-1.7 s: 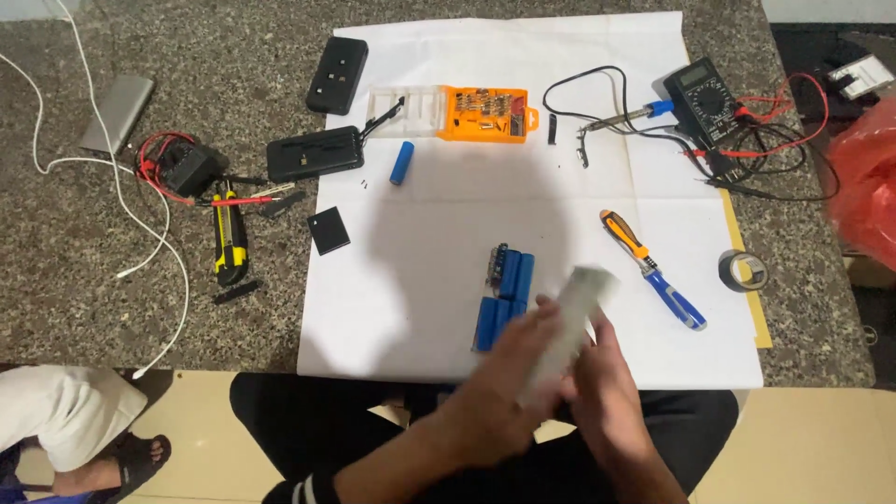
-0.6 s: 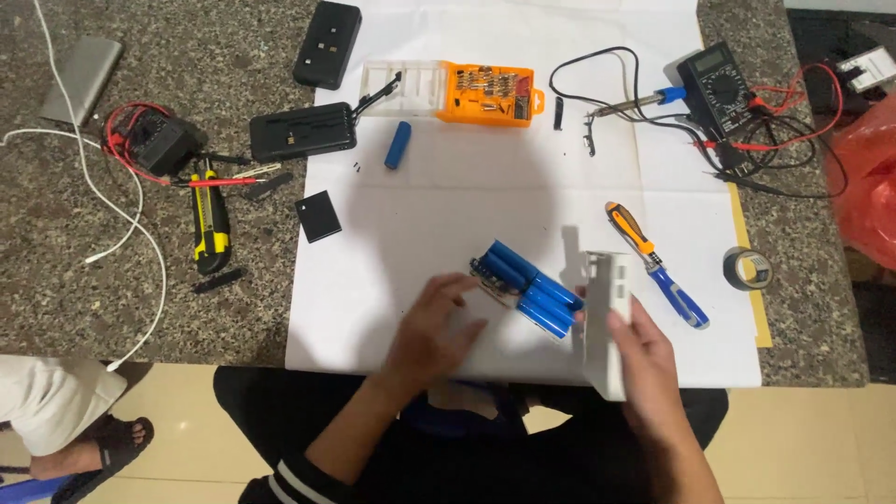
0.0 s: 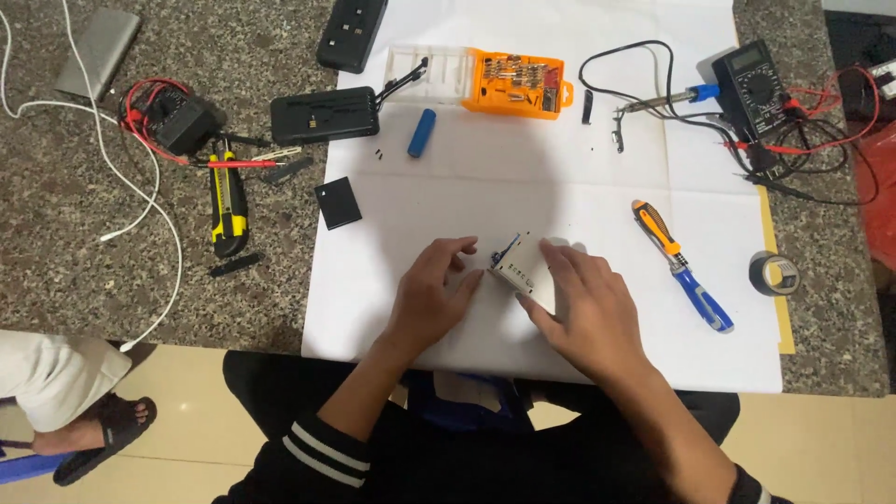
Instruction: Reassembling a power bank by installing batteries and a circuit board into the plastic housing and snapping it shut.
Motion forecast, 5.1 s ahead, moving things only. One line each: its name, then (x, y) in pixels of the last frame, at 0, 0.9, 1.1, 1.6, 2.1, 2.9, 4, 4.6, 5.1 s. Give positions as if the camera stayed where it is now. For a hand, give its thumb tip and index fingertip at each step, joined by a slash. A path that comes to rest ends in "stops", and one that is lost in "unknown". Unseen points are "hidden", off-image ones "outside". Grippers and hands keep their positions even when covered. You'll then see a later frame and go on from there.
white plastic housing shell: (535, 274) (552, 291) (558, 293) (552, 290) (548, 288) (541, 291) (590, 293) (586, 299) (590, 305)
bunch of blue battery cells: hidden hidden hidden hidden hidden hidden (512, 288) (526, 306) (517, 294)
blue battery with wired circuit board: hidden hidden hidden hidden hidden hidden (505, 300) (523, 317) (515, 303)
left hand: (478, 272)/(473, 242) (517, 311)/(505, 231) (515, 301)/(540, 236) (504, 292)/(533, 238) (485, 281)/(515, 229) (486, 284)/(508, 250) (490, 293)/(502, 268) (516, 313)/(504, 272) (525, 299)/(507, 264)
right hand: (526, 300)/(545, 250) (579, 359)/(624, 270) (578, 364)/(618, 280) (571, 344)/(599, 285) (555, 336)/(596, 276) (536, 318)/(564, 259) (557, 330)/(620, 268) (549, 341)/(614, 272) (549, 331)/(622, 288)

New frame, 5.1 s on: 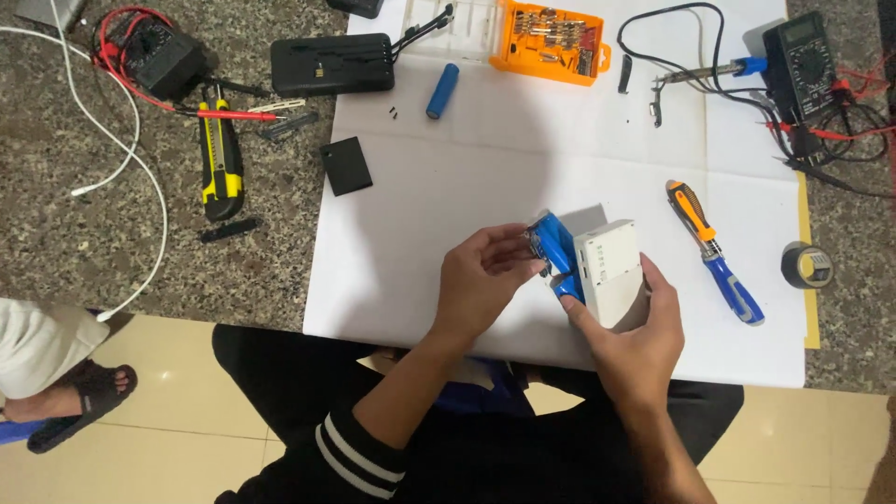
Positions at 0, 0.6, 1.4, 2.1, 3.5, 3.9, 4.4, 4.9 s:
white plastic housing shell: (612, 274) (578, 250) (581, 253) (640, 268) (671, 291) (671, 304) (686, 304) (695, 309)
white plastic cover plate: hidden hidden hidden (571, 248) (600, 294) (586, 289) (601, 286) (657, 293)
bunch of blue battery cells: (557, 252) (549, 270) (549, 251) (589, 232) (626, 289) (607, 285) hidden hidden
blue battery with wired circuit board: (550, 263) (543, 260) (542, 245) (597, 221) (635, 275) (620, 264) (649, 261) (711, 276)
left hand: (544, 265)/(524, 228) (539, 263)/(515, 226) (550, 262)/(523, 219) (582, 265)/(577, 204) (619, 341)/(600, 234) (632, 363)/(582, 224) (623, 365)/(591, 222) (655, 367)/(655, 286)
right hand: (566, 301)/(647, 259) (544, 286)/(615, 230) (541, 297)/(612, 236) (567, 306)/(607, 262) (613, 327)/(632, 266) (625, 344)/(649, 268) (672, 362)/(725, 261) (653, 362)/(719, 273)

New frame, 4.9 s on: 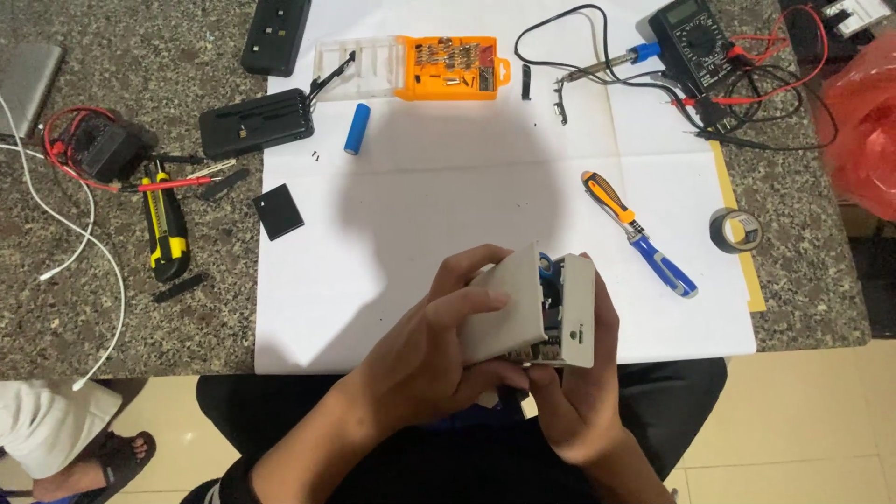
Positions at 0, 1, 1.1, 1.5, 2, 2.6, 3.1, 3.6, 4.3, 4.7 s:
white plastic housing shell: (574, 311) (563, 312) (561, 314) (560, 304) (570, 300) (610, 318) (614, 314) (597, 313) (588, 311) (589, 321)
white plastic cover plate: (504, 307) (490, 307) (490, 308) (495, 307) (503, 303) (551, 311) (560, 312) (546, 321) (537, 321) (535, 330)
blue battery with wired circuit board: (547, 283) (528, 279) (527, 280) (531, 276) (542, 278) hidden hidden (580, 293) (557, 278) (549, 287)
left hand: (518, 375)/(494, 301) (504, 367)/(482, 307) (507, 367)/(484, 307) (521, 383)/(488, 278) (504, 350)/(490, 276) (536, 367)/(535, 263) (544, 361)/(543, 253) (568, 379)/(524, 270) (563, 410)/(510, 272) (565, 426)/(507, 284)
right hand: (540, 368)/(594, 273) (534, 376)/(582, 276) (531, 373)/(578, 276) (535, 358)/(570, 272) (541, 355)/(577, 271) (574, 356)/(611, 284) (580, 340)/(589, 309) (576, 352)/(608, 291) (556, 354)/(599, 288) (556, 350)/(606, 301)

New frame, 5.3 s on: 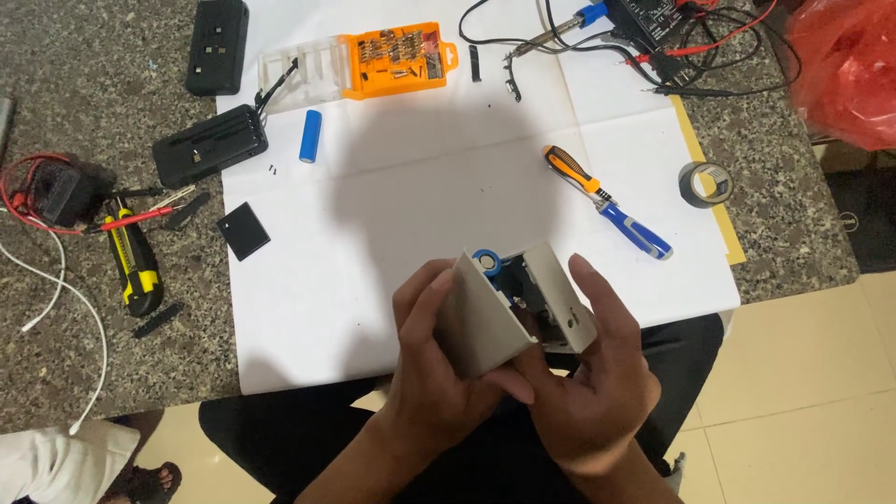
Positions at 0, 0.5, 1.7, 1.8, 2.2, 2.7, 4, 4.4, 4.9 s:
white plastic housing shell: (554, 297) (543, 278) (543, 241) (523, 232) (479, 226) stops
white plastic cover plate: (480, 318) (475, 312) (412, 312) (405, 297) (424, 297) (448, 288) (428, 284) (394, 281) (384, 267)
bunch of blue battery cells: hidden hidden hidden hidden (361, 266) (385, 262) (392, 272) (356, 269) (335, 261)
blue battery with wired circuit board: (490, 269) (466, 272) (391, 308) (386, 303) (419, 316) (464, 302) (355, 218) (270, 200) (256, 206)
left hand: (525, 394)/(439, 278) (526, 347)/(460, 276) (457, 316)/(426, 272) (441, 290)/(403, 271) (438, 294)/(434, 291) (487, 344)/(479, 285) (377, 228)/(371, 199) (279, 200)/(282, 170) (217, 206)/(250, 158)
right hand: (516, 319)/(591, 274) (536, 297)/(570, 253) (582, 232)/(613, 192) (555, 216)/(587, 187) (511, 261)/(544, 215) (500, 281)/(492, 257) (473, 282)/(473, 257) (440, 287)/(436, 265) (398, 301)/(380, 278)

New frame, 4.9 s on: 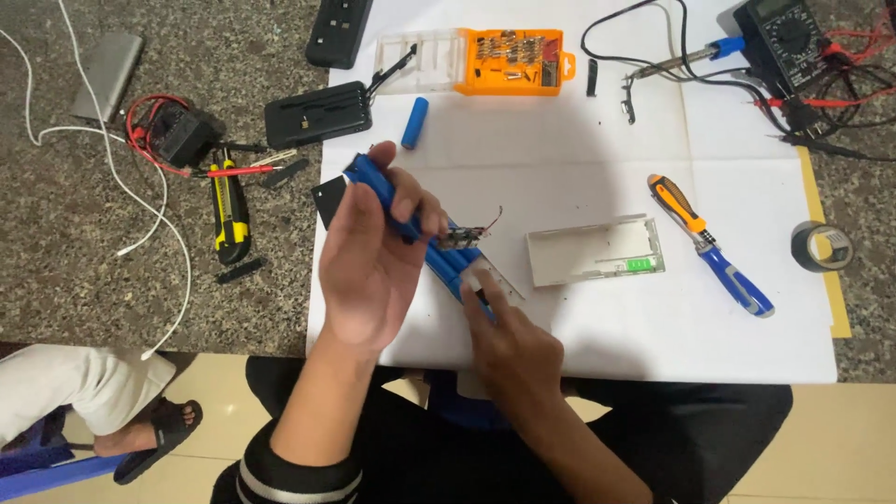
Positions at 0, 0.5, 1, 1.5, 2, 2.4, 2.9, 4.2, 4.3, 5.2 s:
white plastic cover plate: (483, 277) (493, 281) (510, 288) stops
bunch of blue battery cells: (454, 266) (480, 265) stops
blue battery with wired circuit board: (388, 196) (463, 253) (575, 371) (604, 345) (613, 348) (622, 349) (625, 350) (606, 350) (677, 305) (566, 382)
small piece of black tape: (353, 168) (452, 237) (579, 382) (573, 377) (585, 380) (586, 381) (588, 378) (551, 436) (548, 441) (512, 380)
left hand: (357, 190)/(391, 148) (466, 283)/(502, 229) (582, 374)/(617, 362) (578, 386)/(573, 352) (575, 368)/(576, 382) (576, 389)/(569, 370) (585, 328)/(566, 360) (584, 403)/(581, 396) (551, 450)/(532, 451) (595, 419)/(495, 387)
right hand: (479, 311)/(465, 284) (517, 301)/(498, 298) (611, 358)/(548, 303) (629, 344)/(632, 282) (635, 348)/(644, 286) (641, 353)/(669, 291) (642, 351)/(675, 302) (639, 352)/(631, 317) (695, 326)/(691, 287) (656, 333)/(662, 313)

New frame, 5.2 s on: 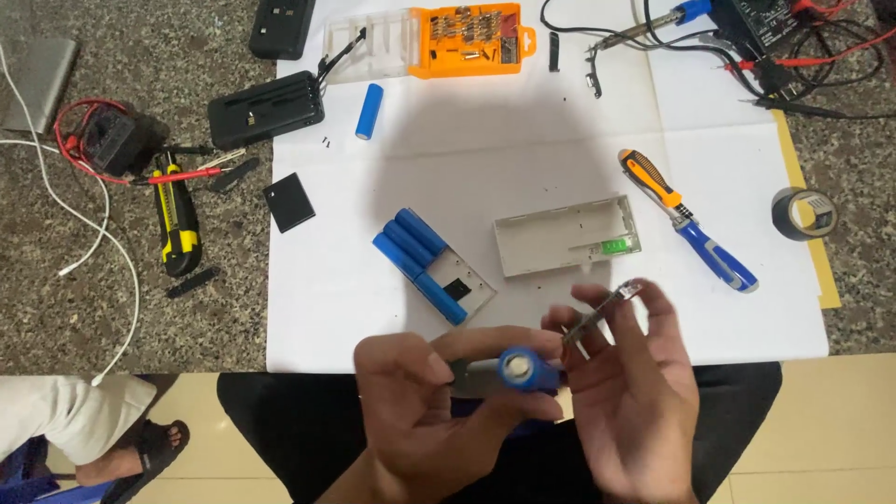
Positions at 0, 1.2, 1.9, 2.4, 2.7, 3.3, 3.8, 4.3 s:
blue battery with wired circuit board: (528, 371) (562, 362) (569, 354) (574, 364) (573, 363) (568, 351) (560, 361) (561, 364)
small piece of black tape: (458, 372) hidden (464, 365) (516, 356) (552, 349) (537, 335) (524, 323) (516, 328)
left hand: (555, 410)/(436, 382) (581, 381)/(470, 350) (576, 378)/(469, 352) (591, 418)/(510, 335) (553, 346)/(535, 341) (572, 387)/(530, 333) (583, 374)/(518, 318) (562, 366)/(507, 323)
right hand: (627, 310)/(633, 289) (594, 367)/(604, 343) (587, 369)/(595, 339) (574, 387)/(613, 344) (561, 383)/(602, 349) (562, 361)/(622, 344) (557, 384)/(606, 378) (561, 364)/(582, 378)

